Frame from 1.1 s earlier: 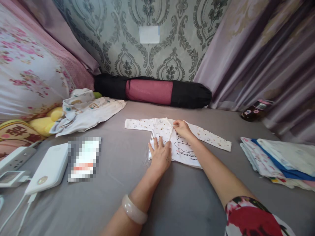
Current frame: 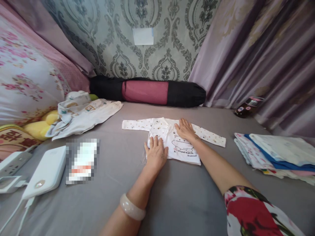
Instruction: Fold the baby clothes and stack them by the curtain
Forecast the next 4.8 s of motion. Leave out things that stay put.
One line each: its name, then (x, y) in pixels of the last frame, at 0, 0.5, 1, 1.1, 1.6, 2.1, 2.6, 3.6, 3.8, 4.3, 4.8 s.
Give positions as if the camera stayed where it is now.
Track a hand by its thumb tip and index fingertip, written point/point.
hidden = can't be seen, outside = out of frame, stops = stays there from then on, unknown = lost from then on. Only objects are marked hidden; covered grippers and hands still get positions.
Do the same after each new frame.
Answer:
left hand: (166, 148)/(162, 139) (165, 145)/(162, 141) (140, 138)/(141, 137) (140, 138)/(141, 138) (153, 144)/(149, 139) (150, 144)/(153, 140) (149, 143)/(151, 138) (148, 143)/(147, 138) (145, 143)/(144, 136) (170, 154)/(171, 146) (176, 155)/(178, 148)
right hand: (176, 124)/(180, 120) (175, 141)/(176, 132) (179, 171)/(175, 154) (179, 174)/(174, 158) (154, 131)/(152, 130) (156, 125)/(160, 119) (165, 123)/(165, 117) (164, 161)/(165, 147) (166, 174)/(164, 158) (179, 157)/(182, 145) (189, 145)/(186, 139)

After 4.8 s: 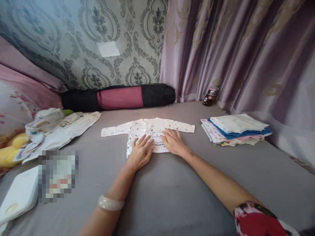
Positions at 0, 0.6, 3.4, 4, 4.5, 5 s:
left hand: (151, 148)/(154, 141) (152, 148)/(156, 143) (135, 152)/(137, 152) (156, 134)/(159, 132) (167, 127)/(166, 122) (168, 128)/(166, 120)
right hand: (162, 137)/(161, 132) (166, 130)/(167, 127) unknown

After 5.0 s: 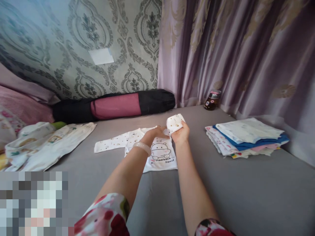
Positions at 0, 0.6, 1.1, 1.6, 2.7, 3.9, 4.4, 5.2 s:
left hand: (169, 139)/(167, 128) (144, 136)/(145, 131) (142, 140)/(146, 134) (144, 139)/(146, 133) (145, 143)/(148, 137) (108, 141)/(106, 141) (104, 145)/(97, 147) (101, 147)/(101, 147)
right hand: (181, 121)/(180, 115) (154, 125)/(154, 122) (151, 131)/(149, 128) (146, 138)/(146, 132) (160, 133)/(166, 127) (146, 133)/(148, 128) (140, 137)/(142, 130) (129, 139)/(130, 133)

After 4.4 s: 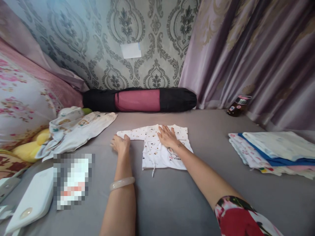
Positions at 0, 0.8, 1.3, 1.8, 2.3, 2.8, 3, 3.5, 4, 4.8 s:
left hand: (125, 135)/(118, 136) (122, 136)/(121, 137) (122, 126)/(119, 127) (137, 119)/(136, 122) (154, 124)/(154, 124) (162, 131)/(165, 130) (150, 134)/(154, 129) (149, 140)/(153, 130) (151, 134)/(156, 127) (160, 133)/(158, 129)
right hand: (158, 133)/(159, 127) (148, 133)/(148, 128) (146, 135)/(147, 128) (147, 127)/(147, 127) (169, 129)/(166, 130) (168, 126)/(166, 130) (168, 130)/(167, 132) (174, 133)/(174, 131) (172, 129)/(170, 126) (163, 134)/(162, 129)

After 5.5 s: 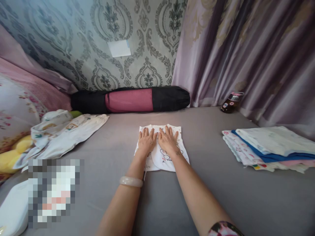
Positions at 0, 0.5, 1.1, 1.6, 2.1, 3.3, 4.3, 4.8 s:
white patterned long-sleeve baby shirt: (161, 147) (161, 147) (161, 147) (161, 147) (161, 147) (161, 147) (161, 147) (161, 138)
left hand: (156, 134)/(153, 129) (152, 133)/(149, 128) (152, 134)/(149, 130) (154, 156)/(153, 145) (155, 159)/(154, 148) (134, 173)/(140, 167) (139, 158)/(143, 155) (140, 141)/(144, 137)
right hand: (160, 133)/(160, 128) (166, 131)/(170, 126) (166, 132)/(170, 127) (162, 155)/(161, 144) (162, 158)/(161, 147) (191, 172)/(179, 168) (184, 160)/(177, 159) (182, 143)/(173, 137)

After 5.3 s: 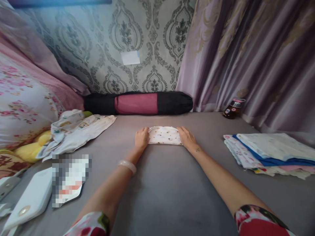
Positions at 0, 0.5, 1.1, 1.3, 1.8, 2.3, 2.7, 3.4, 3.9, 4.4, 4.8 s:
left hand: (147, 133)/(149, 131) (147, 130)/(147, 132) (147, 128)/(146, 131) (147, 128)/(146, 132) (145, 128)/(144, 127) (160, 134)/(161, 134) (160, 134)/(159, 130) (160, 135)/(157, 130) (159, 133)/(155, 130) (158, 133)/(155, 131) (155, 133)/(152, 130)
right hand: (181, 133)/(175, 129) (182, 130)/(181, 127) (180, 130)/(179, 130) (180, 129)/(180, 129) (182, 127)/(183, 126) (163, 134)/(162, 132) (162, 135)/(161, 130) (163, 135)/(163, 130) (164, 134)/(167, 129) (165, 134)/(168, 129) (170, 133)/(174, 129)

